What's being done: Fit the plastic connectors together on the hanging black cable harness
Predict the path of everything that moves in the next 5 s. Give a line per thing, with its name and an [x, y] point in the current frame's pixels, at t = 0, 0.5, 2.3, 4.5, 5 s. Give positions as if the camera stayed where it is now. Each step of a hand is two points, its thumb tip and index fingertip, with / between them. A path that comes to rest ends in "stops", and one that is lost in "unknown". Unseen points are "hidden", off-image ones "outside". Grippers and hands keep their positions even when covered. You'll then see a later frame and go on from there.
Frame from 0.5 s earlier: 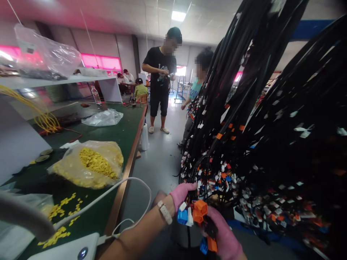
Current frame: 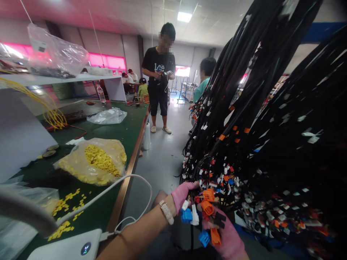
black cable end with orange and blue connectors: [211, 231] [217, 235] [216, 229] [215, 229] [220, 225]
black cable bunch with blue, white and orange connectors: [195, 209] [189, 212] [185, 205] [190, 202] [186, 205]
left hand: [198, 184]/[205, 192] [196, 195]/[195, 195] [195, 188]/[193, 190] [190, 180]/[191, 188] [192, 182]/[190, 191]
right hand: [208, 206]/[202, 211] [215, 215]/[210, 209] [217, 187]/[215, 189] [214, 191]/[212, 198] [209, 192]/[212, 199]

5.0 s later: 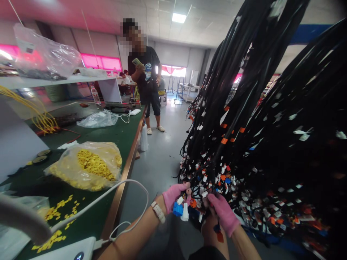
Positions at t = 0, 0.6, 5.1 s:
black cable end with orange and blue connectors: [217, 225] [197, 230] [223, 243]
left hand: [189, 183]/[187, 192] [191, 184]/[188, 195] [212, 225]/[205, 204]
right hand: [205, 193]/[209, 200] [206, 210]/[211, 196] [233, 213]/[229, 210]

